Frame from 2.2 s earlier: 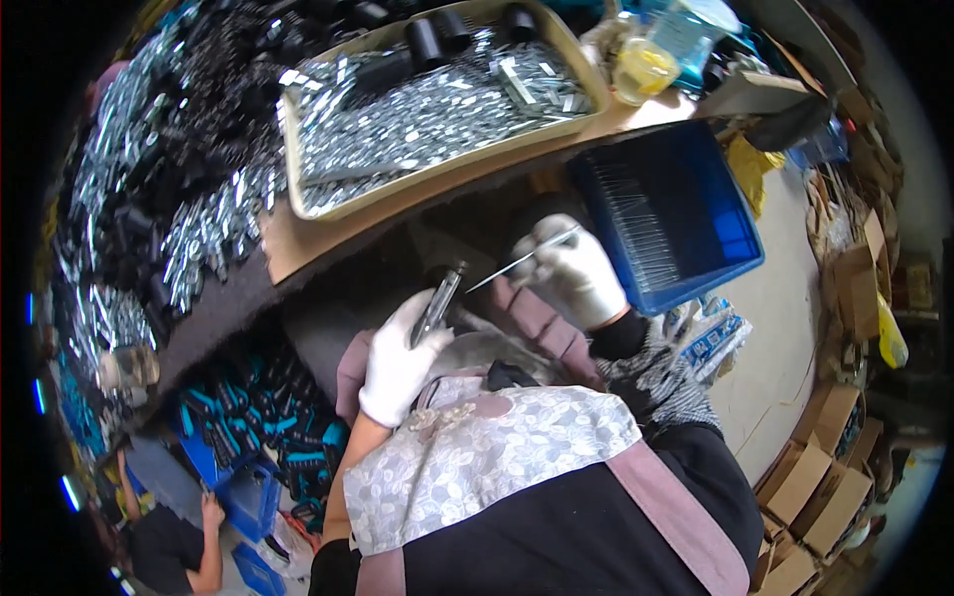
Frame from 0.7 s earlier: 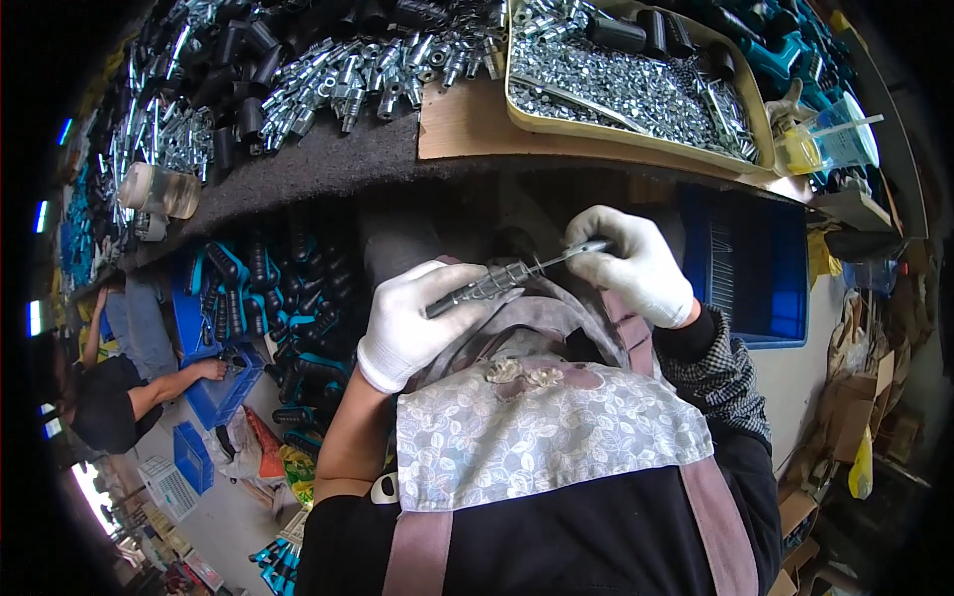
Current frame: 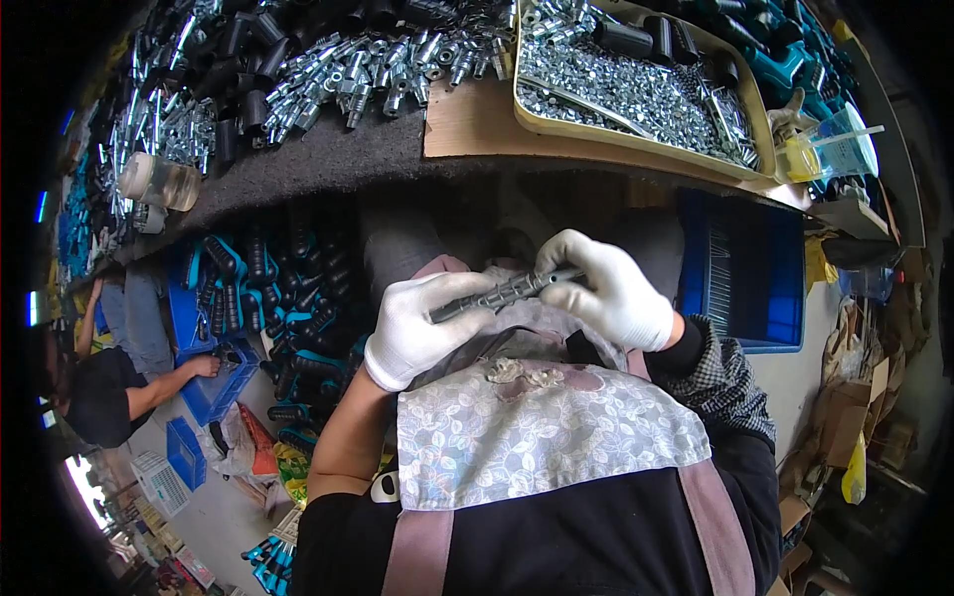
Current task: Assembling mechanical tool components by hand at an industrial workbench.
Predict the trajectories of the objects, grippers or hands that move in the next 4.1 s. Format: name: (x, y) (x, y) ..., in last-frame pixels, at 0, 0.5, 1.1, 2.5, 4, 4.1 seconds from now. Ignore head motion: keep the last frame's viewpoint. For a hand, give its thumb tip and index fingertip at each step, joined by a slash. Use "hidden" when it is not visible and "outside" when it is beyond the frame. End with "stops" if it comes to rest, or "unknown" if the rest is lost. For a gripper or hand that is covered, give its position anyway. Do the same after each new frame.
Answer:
steel barrel assembly: (486, 297) (489, 284) (495, 282) (472, 244) (496, 323) (496, 325)
thin steel firing pin: (558, 277) (556, 249) hidden hidden hidden hidden
left hand: (482, 316)/(484, 280) (486, 301)/(487, 275) (491, 297)/(487, 271) (471, 262)/(466, 239) (530, 344)/(532, 288) (531, 347)/(534, 290)
right hand: (541, 299)/(545, 269) (578, 264)/(575, 219) (558, 292)/(539, 258) outside (569, 316)/(554, 284) (568, 318)/(552, 282)

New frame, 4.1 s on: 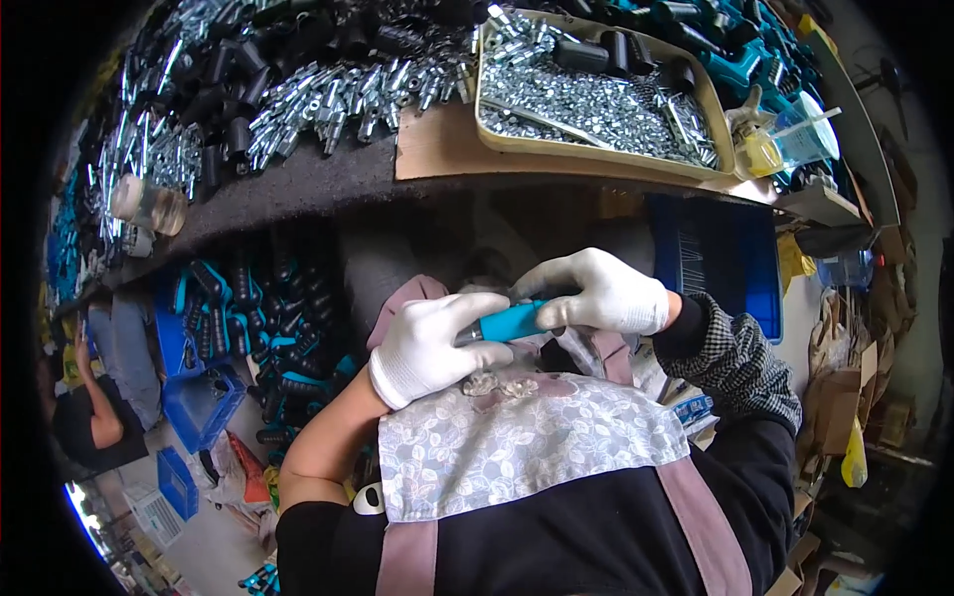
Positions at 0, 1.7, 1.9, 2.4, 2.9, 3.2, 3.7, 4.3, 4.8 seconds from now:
steel barrel assembly: (470, 335) (526, 283) (508, 287) hidden hidden hidden (514, 282) (506, 273) hidden
teal slotted tube housing: (514, 320) (525, 285) (505, 290) (483, 313) (502, 320) (490, 303) (513, 283) (503, 274) (496, 289)
left hand: (504, 354)/(504, 299) (515, 316)/(516, 268) (500, 319)/(494, 274) (495, 325)/(492, 290) (506, 344)/(503, 301) (490, 325)/(497, 280) (497, 312)/(494, 268) (487, 304)/(485, 258) (488, 309)/(497, 221)
right hand: (538, 324)/(523, 293) (580, 70)/(589, 73) (583, 88)/(584, 80) (512, 310)/(509, 296) (519, 326)/(525, 306) (498, 319)/(511, 286) (580, 101)/(587, 95) (603, 87)/(601, 84) (490, 272)/(497, 251)

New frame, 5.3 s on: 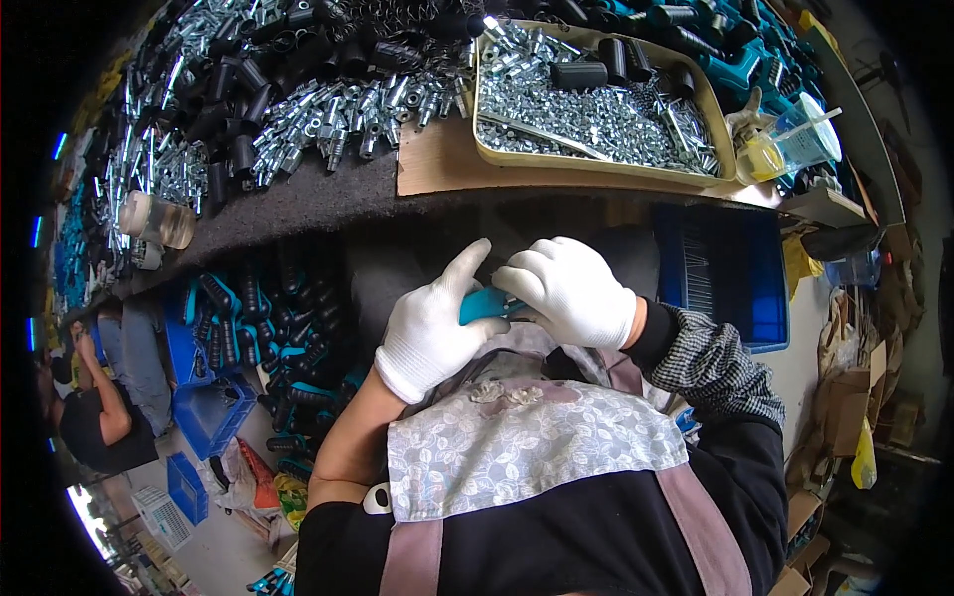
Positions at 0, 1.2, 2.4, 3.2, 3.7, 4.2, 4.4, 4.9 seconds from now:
steel barrel assembly: hidden (510, 270) (461, 329) (463, 333) (464, 335) (470, 324) (463, 331) (466, 339)
teal slotted tube housing: (492, 305) (503, 272) (472, 241) (473, 240) (480, 242) (482, 223) (467, 227) (476, 239)
left hand: (497, 325)/(485, 243) (494, 315)/(485, 264) (460, 281)/(466, 235) (464, 284)/(461, 240) (464, 274)/(482, 243) (467, 263)/(479, 227) (443, 266)/(473, 225) (442, 264)/(476, 237)
right hand: (520, 317)/(502, 280) (581, 117)/(587, 105) (482, 267)/(500, 243) (473, 260)/(498, 245) (469, 262)/(470, 212) (462, 242)/(473, 204) (454, 245)/(462, 207) (632, 66)/(647, 58)

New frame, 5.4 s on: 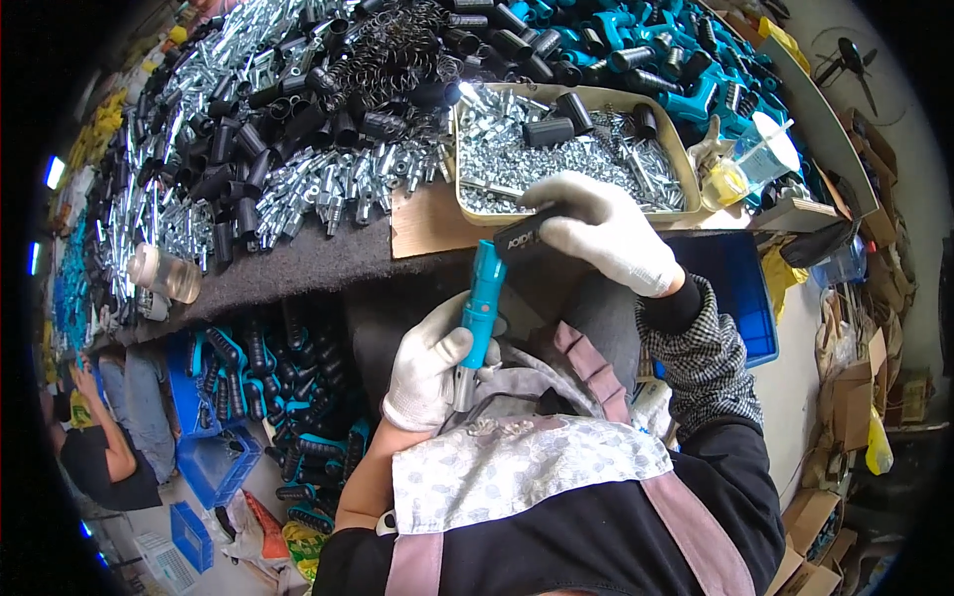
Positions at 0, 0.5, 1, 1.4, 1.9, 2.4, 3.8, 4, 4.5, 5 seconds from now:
teal slotted tube housing: (481, 304) (469, 364) (523, 318) (515, 323) (500, 304) (444, 325) (472, 332) (432, 380) (433, 389) (446, 396)
black ribbed grip sleeve: (526, 237) (478, 312) (513, 328) (504, 333) (492, 314) (469, 299) (457, 345) (470, 362) (471, 386) (476, 382)
teal pistol-grip handle: hidden hidden hidden hidden hidden hidden (556, 303) (540, 334) (518, 374) (564, 347)
left hand: (463, 327)/(478, 297) (460, 339)/(491, 310) (525, 361)/(503, 313) (517, 367)/(494, 315) (508, 344)/(482, 292) (495, 330)/(460, 278) (460, 378)/(448, 318) (464, 396)/(460, 337) (468, 417)/(473, 369) (458, 397)/(455, 364)
right hand: (549, 228)/(529, 198) (494, 334)/(473, 267) (603, 140)/(611, 137) (609, 133)/(615, 133) (520, 276)/(515, 266) (480, 273)/(472, 261) (548, 326)/(532, 298) (535, 361)/(518, 324) (530, 384)/(505, 356) (591, 249)/(537, 239)

